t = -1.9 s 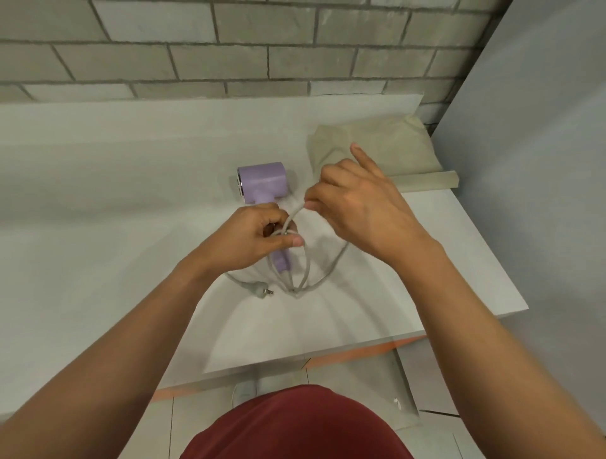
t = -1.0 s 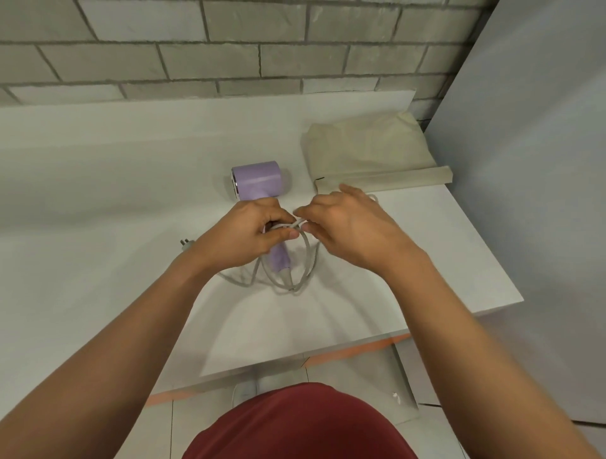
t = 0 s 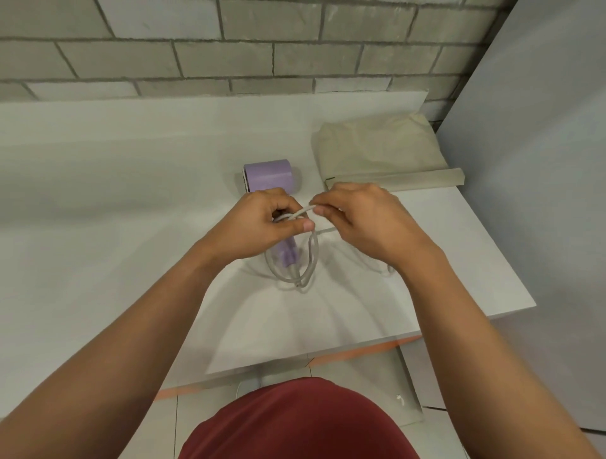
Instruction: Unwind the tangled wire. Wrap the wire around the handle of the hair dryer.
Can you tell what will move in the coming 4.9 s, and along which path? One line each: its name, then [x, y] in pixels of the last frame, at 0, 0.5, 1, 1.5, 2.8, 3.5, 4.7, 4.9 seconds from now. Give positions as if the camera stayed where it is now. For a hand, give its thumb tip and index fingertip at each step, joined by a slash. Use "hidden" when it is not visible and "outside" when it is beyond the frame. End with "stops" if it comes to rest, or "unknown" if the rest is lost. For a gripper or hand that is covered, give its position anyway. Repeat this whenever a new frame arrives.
gray power cord with plug: [312, 246] [314, 232] [297, 245] [357, 206] [440, 221] [423, 227] [403, 266] [391, 265]
left hand: [313, 224]/[308, 224] [298, 224]/[299, 222] [297, 225]/[297, 224] [296, 212]/[304, 215] [359, 279]/[350, 275] [349, 272]/[369, 245] [375, 293]/[362, 287] [312, 249]/[324, 245]
right hand: [317, 205]/[311, 204] [384, 159]/[376, 163] [302, 208]/[294, 186] [400, 157]/[388, 148] [356, 232]/[337, 197] [431, 183]/[436, 185] [455, 270]/[434, 267] [421, 260]/[404, 249]

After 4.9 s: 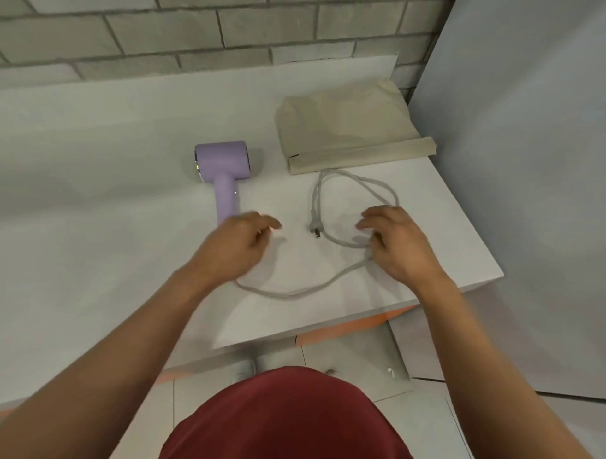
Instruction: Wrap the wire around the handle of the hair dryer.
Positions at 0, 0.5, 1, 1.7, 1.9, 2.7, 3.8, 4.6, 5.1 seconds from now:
purple hair dryer: [224, 185] [223, 184] [221, 189] [213, 151] [204, 145] [179, 151] [188, 151] [189, 167] [183, 165]
gray power cord with plug: [349, 243] [345, 244] [282, 212] [323, 198] [328, 198] [304, 244] [302, 224] [313, 236] [319, 239]
left hand: [262, 232]/[277, 227] [204, 209]/[235, 199] [225, 211]/[237, 205] [235, 175]/[246, 168] [264, 179]/[254, 152] [226, 156]/[267, 132] [232, 162]/[278, 118] [241, 172]/[284, 155] [266, 211]/[227, 179]
right hand: [379, 237]/[362, 226] [327, 286]/[326, 284] [283, 216]/[283, 206] [276, 160]/[278, 142] [289, 152]/[293, 135] [263, 179]/[271, 184] [282, 182]/[280, 178] [271, 127]/[275, 132] [264, 142]/[267, 149]

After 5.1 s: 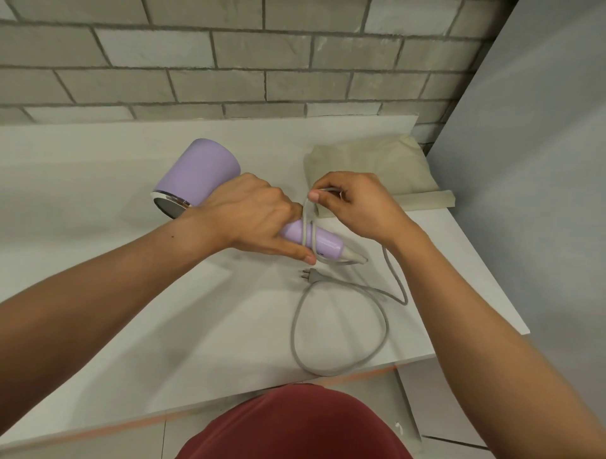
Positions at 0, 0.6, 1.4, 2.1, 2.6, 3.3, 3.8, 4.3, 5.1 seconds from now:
purple hair dryer: [241, 210] [236, 210] [250, 207] [233, 239] [261, 242] [272, 197] [257, 193] [265, 201] [265, 176]
gray power cord with plug: [358, 287] [358, 291] [335, 298] [284, 328] [314, 303] [322, 279] [341, 293] [336, 281] [316, 252]
left hand: [314, 257]/[276, 224] [308, 256]/[274, 223] [322, 266]/[301, 213] [221, 223]/[219, 210] [234, 216]/[246, 201] [246, 178]/[232, 174] [237, 176]/[212, 171] [242, 183]/[223, 167] [230, 164]/[230, 159]
right hand: [312, 192]/[312, 198] [324, 268]/[302, 203] [308, 259]/[308, 218] [261, 299]/[286, 248] [323, 265]/[312, 260] [317, 257]/[310, 227] [335, 246]/[325, 241] [353, 160]/[354, 157] [332, 167]/[325, 157]

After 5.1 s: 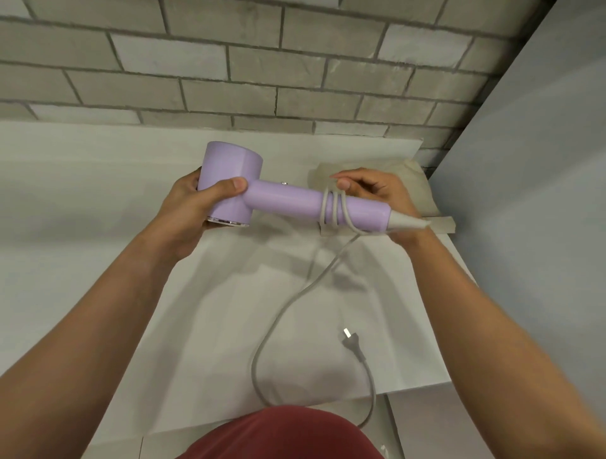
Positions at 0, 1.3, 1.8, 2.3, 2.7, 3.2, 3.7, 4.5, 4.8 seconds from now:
purple hair dryer: [275, 197] [234, 175] [235, 191] [229, 214] [238, 203] [245, 211] [266, 197] [248, 187] [240, 190]
gray power cord with plug: [320, 275] [311, 273] [338, 275] [334, 280] [359, 265] [353, 267] [375, 280] [323, 285] [337, 280]
left hand: [242, 184]/[240, 177] [213, 162]/[185, 154] [216, 179]/[189, 159] [209, 201]/[191, 189] [212, 192]/[199, 184] [213, 200]/[211, 186] [234, 186]/[229, 177] [225, 181]/[205, 182] [222, 183]/[196, 181]
right hand: [342, 191]/[335, 181] [319, 197]/[304, 195] [322, 167]/[318, 173] [306, 173]/[303, 176] [306, 146]/[306, 148] [317, 165]/[306, 160] [321, 212]/[319, 212] [279, 238]/[274, 238] [301, 240]/[286, 235]

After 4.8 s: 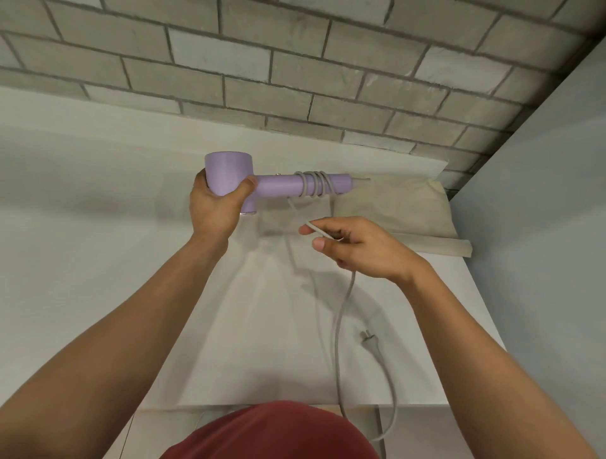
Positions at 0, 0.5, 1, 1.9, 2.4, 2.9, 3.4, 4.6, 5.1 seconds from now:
purple hair dryer: [268, 185] [271, 194] [278, 232] [289, 238] [281, 210] [263, 207] [281, 245] [289, 193] [282, 197]
gray power cord with plug: [350, 284] [360, 253] [327, 252] [343, 257] [327, 220] [314, 233] [323, 269] [335, 211] [320, 212]
left hand: [252, 177]/[227, 172] [258, 183]/[231, 170] [258, 221]/[246, 199] [255, 223]/[254, 207] [257, 197]/[241, 187] [246, 194]/[219, 175] [263, 230]/[251, 200] [262, 176]/[252, 163] [262, 181]/[237, 172]
right hand: [321, 240]/[307, 233] [334, 184]/[327, 188] [330, 187]/[329, 181] [326, 245]/[313, 212] [297, 252]/[287, 236] [322, 239]/[318, 238] [332, 202]/[329, 194] [307, 237]/[300, 211] [293, 257]/[282, 236]

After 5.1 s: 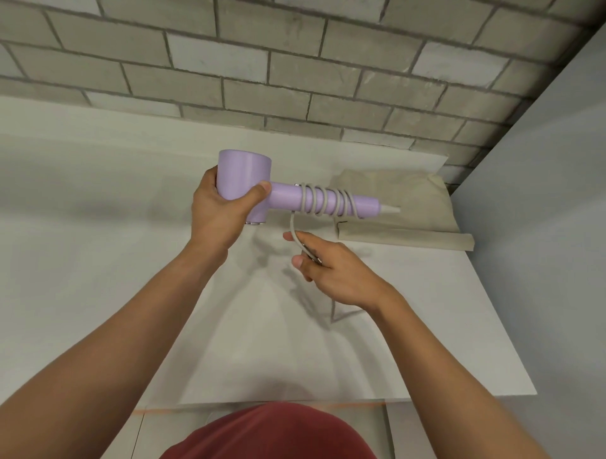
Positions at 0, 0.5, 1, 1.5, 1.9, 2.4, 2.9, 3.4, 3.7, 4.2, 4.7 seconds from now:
purple hair dryer: [283, 196] [282, 211] [292, 244] [301, 242] [314, 243] [312, 211] [291, 205] [292, 226] [304, 253] [313, 268] [325, 263]
gray power cord with plug: [322, 210] [322, 235] [328, 262] [338, 263] [349, 267] [350, 224] [327, 217] [321, 247] [333, 269] [342, 287] [355, 284]
left hand: [264, 181]/[238, 173] [273, 203]/[245, 172] [278, 230]/[266, 198] [273, 224]/[273, 192] [278, 218]/[282, 192] [282, 193]/[270, 180] [274, 191]/[247, 175] [285, 216]/[260, 190] [290, 237]/[276, 205] [289, 246]/[287, 215] [292, 238]/[292, 215]
right hand: [297, 255]/[285, 234] [329, 244]/[323, 250] [349, 197]/[344, 193] [350, 207]/[340, 199] [346, 216]/[333, 200] [314, 250]/[306, 227] [300, 273]/[283, 257] [337, 240]/[330, 243] [349, 211]/[343, 210] [352, 223]/[345, 219] [353, 242]/[340, 224]

